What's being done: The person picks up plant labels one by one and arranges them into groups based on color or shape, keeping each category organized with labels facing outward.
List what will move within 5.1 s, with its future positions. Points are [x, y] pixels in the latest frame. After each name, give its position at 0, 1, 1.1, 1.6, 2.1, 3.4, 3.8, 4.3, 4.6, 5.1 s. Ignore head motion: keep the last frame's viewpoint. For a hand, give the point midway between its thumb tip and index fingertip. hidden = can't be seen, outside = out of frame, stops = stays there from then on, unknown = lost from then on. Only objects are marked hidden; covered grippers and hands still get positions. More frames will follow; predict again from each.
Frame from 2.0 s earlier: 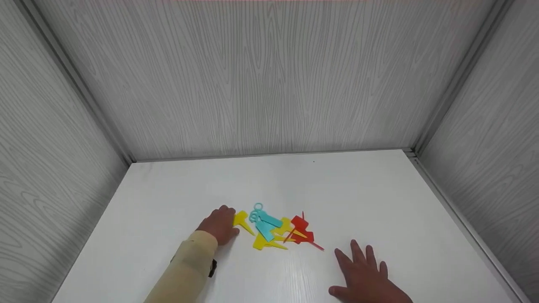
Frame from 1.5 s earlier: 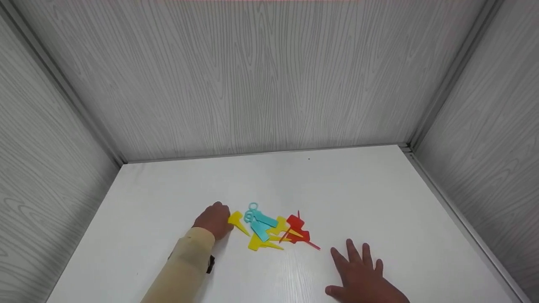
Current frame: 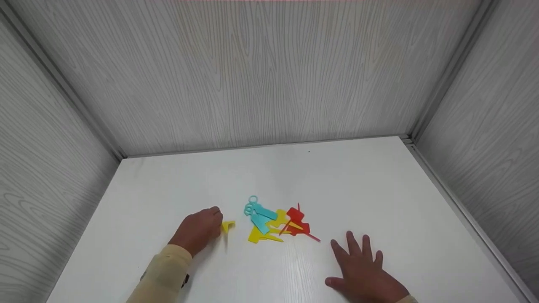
yellow T-shaped plant label: [227, 228] [190, 259] [190, 259] [187, 262] [187, 262] [187, 262] [187, 262] hidden hidden hidden
yellow T-shaped plant label: [258, 237] [258, 237] [258, 237] [258, 237] [258, 237] [261, 238] [263, 244] [230, 255] [218, 256] [216, 256]
left hand: [215, 221] [182, 255] [182, 255] [200, 241] [251, 236] [251, 237] [251, 241] [217, 251] [207, 251] [207, 253]

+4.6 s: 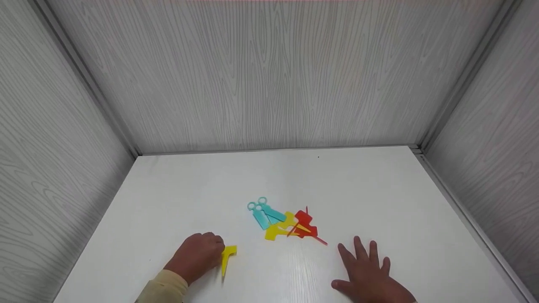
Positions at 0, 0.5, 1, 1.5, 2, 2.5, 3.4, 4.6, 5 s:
yellow T-shaped plant label: [274, 232] [274, 232] [274, 232] [274, 232] [274, 232] [274, 232] [273, 233] [272, 249] [254, 251]
left hand: [217, 248] [217, 250] [218, 251] [222, 252] [224, 256] stops

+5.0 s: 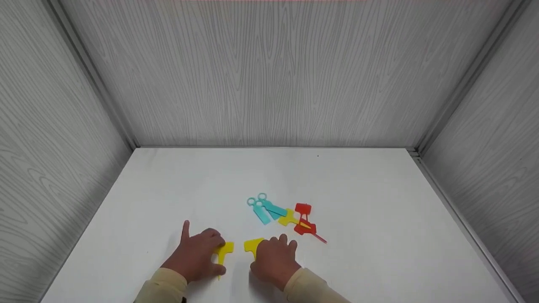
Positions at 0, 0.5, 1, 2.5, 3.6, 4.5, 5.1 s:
yellow T-shaped plant label: [289, 218] [289, 218] [289, 218] [294, 212] [278, 241] [271, 244] [274, 246]
left hand: [222, 254] [222, 254] [222, 254] [222, 254] [222, 254] [222, 253] [227, 242]
right hand: [254, 261] [244, 263] [253, 255] [299, 212] [280, 249] [274, 253] [315, 241]

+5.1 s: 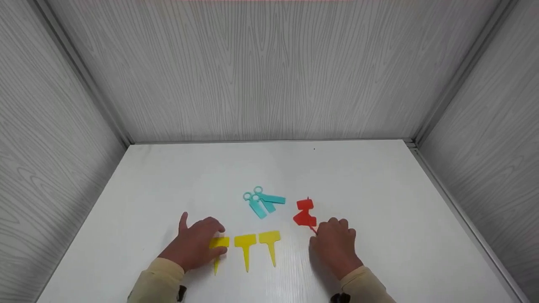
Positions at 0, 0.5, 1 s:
left hand: [223, 237] [261, 237] [268, 242]

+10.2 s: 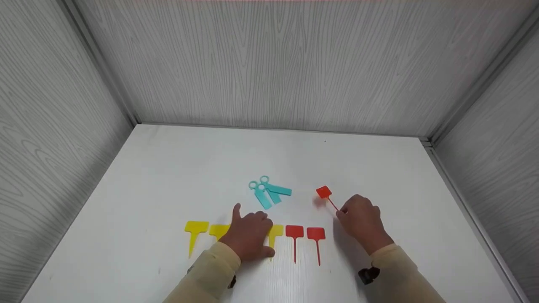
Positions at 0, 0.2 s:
red T-shaped plant label: [325, 194] [332, 202]

